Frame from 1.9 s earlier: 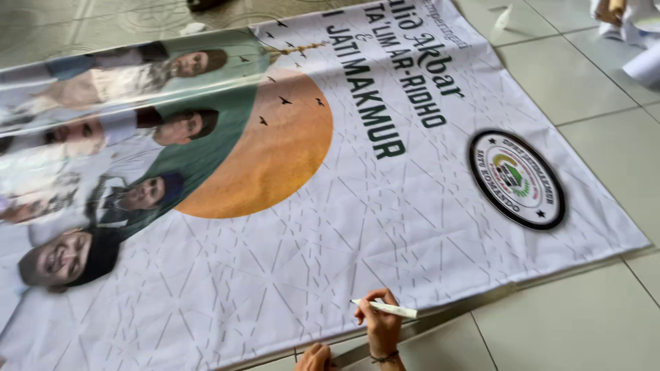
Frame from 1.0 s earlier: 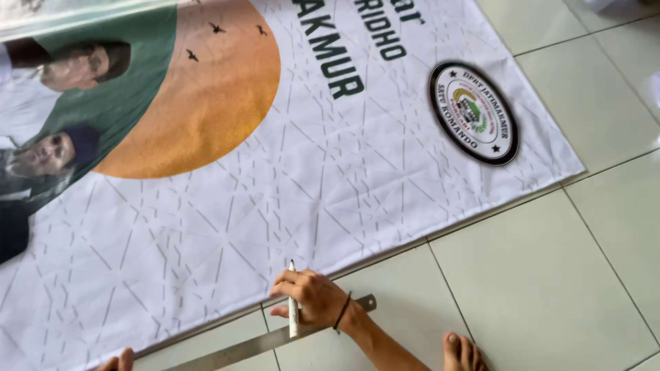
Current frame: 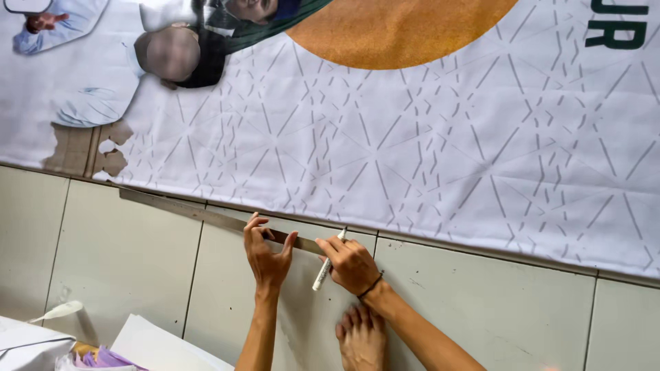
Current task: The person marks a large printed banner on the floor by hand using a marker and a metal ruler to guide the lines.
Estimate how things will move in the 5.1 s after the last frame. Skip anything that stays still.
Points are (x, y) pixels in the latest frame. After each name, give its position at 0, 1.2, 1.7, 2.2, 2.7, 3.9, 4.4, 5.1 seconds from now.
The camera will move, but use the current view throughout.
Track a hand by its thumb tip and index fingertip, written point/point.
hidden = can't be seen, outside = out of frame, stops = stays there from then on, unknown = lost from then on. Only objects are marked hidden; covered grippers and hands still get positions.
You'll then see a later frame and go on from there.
white marker pen: (329, 261) (359, 244) (348, 236) (347, 234) (346, 234) (355, 236) stops
long metal ruler: (242, 227) (248, 217) (238, 210) (237, 210) (239, 210) (251, 214) (259, 216) (262, 216)
dark blue marker cap: (267, 234) (238, 224) (236, 222) (233, 220) (231, 218) (245, 222) (262, 228) (262, 227)
left hand: (295, 231)/(272, 240) (278, 221)/(246, 227) (264, 213)/(232, 218) (261, 212)/(230, 217) (266, 213)/(235, 219) (278, 213)/(254, 220) (292, 218)/(267, 226) (292, 216)/(271, 225)
right hand: (321, 256)/(319, 243) (339, 245)/(347, 237) (330, 235)/(336, 230) stops

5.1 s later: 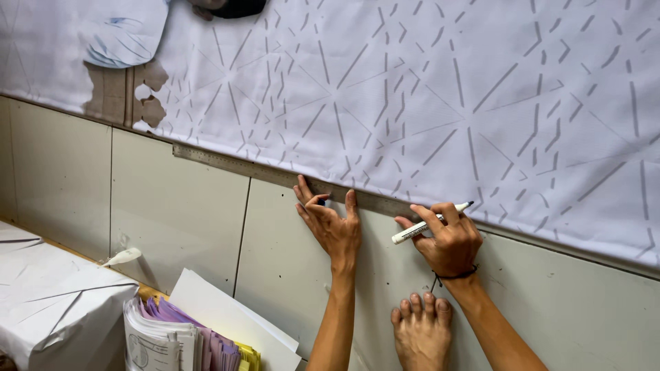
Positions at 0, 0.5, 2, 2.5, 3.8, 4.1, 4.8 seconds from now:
white marker pen: (431, 223) (433, 220) (434, 221) (431, 222) (347, 203) (275, 178) (306, 141)
long metal ruler: (320, 189) (318, 187) (317, 189) (319, 188) (321, 159) (321, 159) (344, 177)
dark blue marker cap: (321, 202) (318, 199) (318, 201) (317, 202) hidden hidden (157, 174)
left hand: (356, 191)/(330, 200) (355, 189)/(329, 198) (354, 190)/(329, 199) (354, 192)/(328, 199) (312, 206)/(296, 196) (229, 169)/(212, 163) (172, 166)/(162, 176)
right hand: (401, 219)/(413, 209) (402, 217)/(414, 209) (402, 217)/(415, 211) (401, 219)/(415, 212) (310, 195)/(321, 182) (243, 169)/(251, 158) (290, 130)/(291, 124)

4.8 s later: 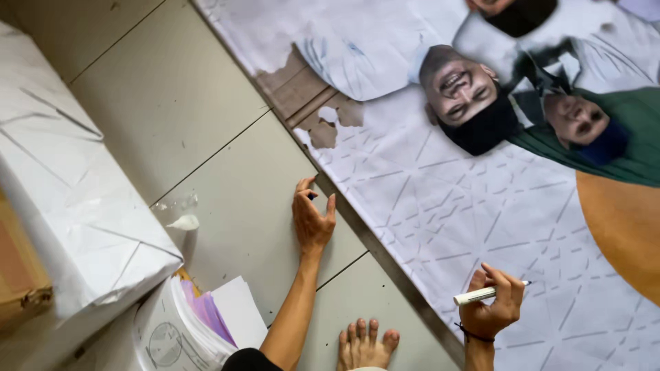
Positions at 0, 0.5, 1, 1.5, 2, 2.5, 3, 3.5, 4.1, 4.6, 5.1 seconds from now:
white marker pen: (490, 293) (409, 297) (422, 298) (416, 294) (399, 280) (364, 188) (345, 179) (342, 178) (342, 179) (341, 178) (378, 201)
long metal ruler: (382, 256) (369, 273) (356, 264) (362, 270) (393, 283) (400, 285) (424, 300) (437, 304) (439, 304) (438, 302) (420, 293)
dark blue marker cap: (311, 196) (322, 200) (342, 205) (332, 199) (319, 192) (318, 195) hidden hidden hidden hidden hidden
left hand: (330, 199)/(316, 202) (345, 201)/(329, 201) (359, 204)/(346, 206) (352, 199)/(337, 192) (340, 193)/(326, 194) (336, 194)/(321, 197) (333, 198)/(323, 196) (327, 199)/(321, 194) (331, 202)/(321, 194) (328, 197)/(320, 193) (329, 191)/(319, 194)
right hand: (477, 272)/(480, 267) (403, 282)/(402, 279) (418, 288)/(418, 281) (411, 281)/(408, 278) (384, 269)/(385, 242) (340, 176)/(349, 177) (324, 166)/(332, 171) (323, 166)/(332, 171) (322, 166)/(332, 171) (323, 165)/(332, 171) (361, 180)/(368, 183)

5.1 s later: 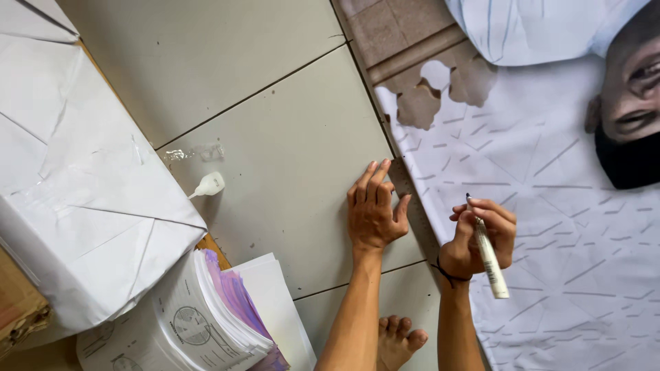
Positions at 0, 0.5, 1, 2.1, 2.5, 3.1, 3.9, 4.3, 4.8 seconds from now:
white marker pen: (486, 249) (461, 334) (457, 333) (446, 342) (425, 312) (414, 293) (429, 254) (421, 249) (414, 232)
long metal ruler: (439, 268) (450, 299) (450, 296) (396, 215) (352, 147) (363, 118) (364, 77) (352, 68) (348, 60)
dark blue marker cap: hidden (391, 194) (397, 195) (273, 63) (345, 145) (329, 59) (329, 47) (323, 49) (321, 47)
left hand: (409, 193)/(393, 191) (408, 202)/(395, 199) (421, 211)/(398, 200) (337, 78)/(286, 72) (385, 163)/(333, 112) (370, 76)/(326, 30) (356, 60)/(325, 28) (354, 54)/(327, 39) (351, 56)/(328, 52)
right hand: (469, 207)/(475, 213) (458, 301)/(453, 300) (457, 303)/(452, 303) (441, 308)/(437, 308) (421, 279)/(416, 280) (411, 265)/(405, 261) (415, 226)/(427, 225) (412, 217)/(419, 215) (405, 203)/(414, 200)

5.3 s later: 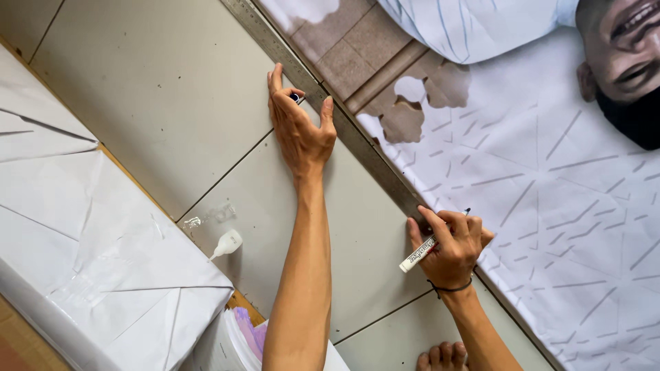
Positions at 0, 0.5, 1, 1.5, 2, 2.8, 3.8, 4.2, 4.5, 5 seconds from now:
white marker pen: (433, 242) (435, 241) (433, 238) (431, 212) (423, 201) (427, 226) (435, 241) (442, 246) (446, 245) (422, 221)
long metal ruler: (320, 97) (320, 100) (319, 95) (319, 95) (321, 97) (320, 94) (323, 99) (327, 98) (329, 98) (316, 78)
left hand: (326, 98)/(301, 94) (327, 95)/(301, 93) (322, 91)/(294, 84) (322, 89)/(306, 99) (320, 90)/(305, 96) (321, 91)/(286, 72) (327, 93)/(283, 67) (330, 96)/(305, 92) (327, 92)/(289, 67) (334, 95)/(310, 95)
right hand: (413, 216)/(421, 210) (412, 215)/(422, 208) (411, 212)/(422, 203) (424, 188)/(407, 189) (422, 188)/(424, 196) (396, 209)/(416, 196) (411, 218)/(427, 215) (419, 223)/(433, 219) (420, 223)/(434, 221) (401, 201)/(414, 193)

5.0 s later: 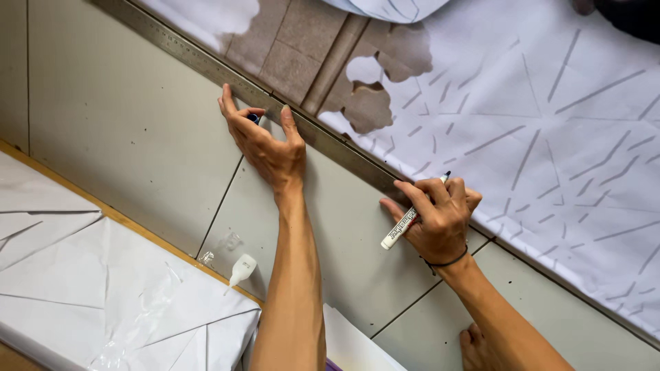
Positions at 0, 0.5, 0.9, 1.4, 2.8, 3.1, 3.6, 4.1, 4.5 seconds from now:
white marker pen: (415, 212) (431, 212) (433, 209) (431, 212) (430, 210) (430, 209) (398, 160) (284, 112) (171, 47)
long metal ruler: (258, 97) (260, 94) (260, 93) (263, 96) (268, 99) (266, 97) (235, 85) (231, 100) (223, 92)
left hand: (287, 105)/(263, 113) (296, 108)/(271, 115) (287, 100)/(262, 112) (295, 101)/(267, 114) (280, 101)/(265, 115) (280, 100)/(263, 115) (283, 101)/(259, 113) (259, 108)/(246, 117) (237, 108)/(242, 115)
right hand: (388, 195)/(399, 185) (403, 193)/(414, 186) (404, 189)/(415, 187) (401, 192)/(412, 187) (397, 188)/(412, 187) (397, 188)/(410, 186) (371, 141)/(371, 134) (266, 101)/(246, 92) (134, 31)/(139, 25)

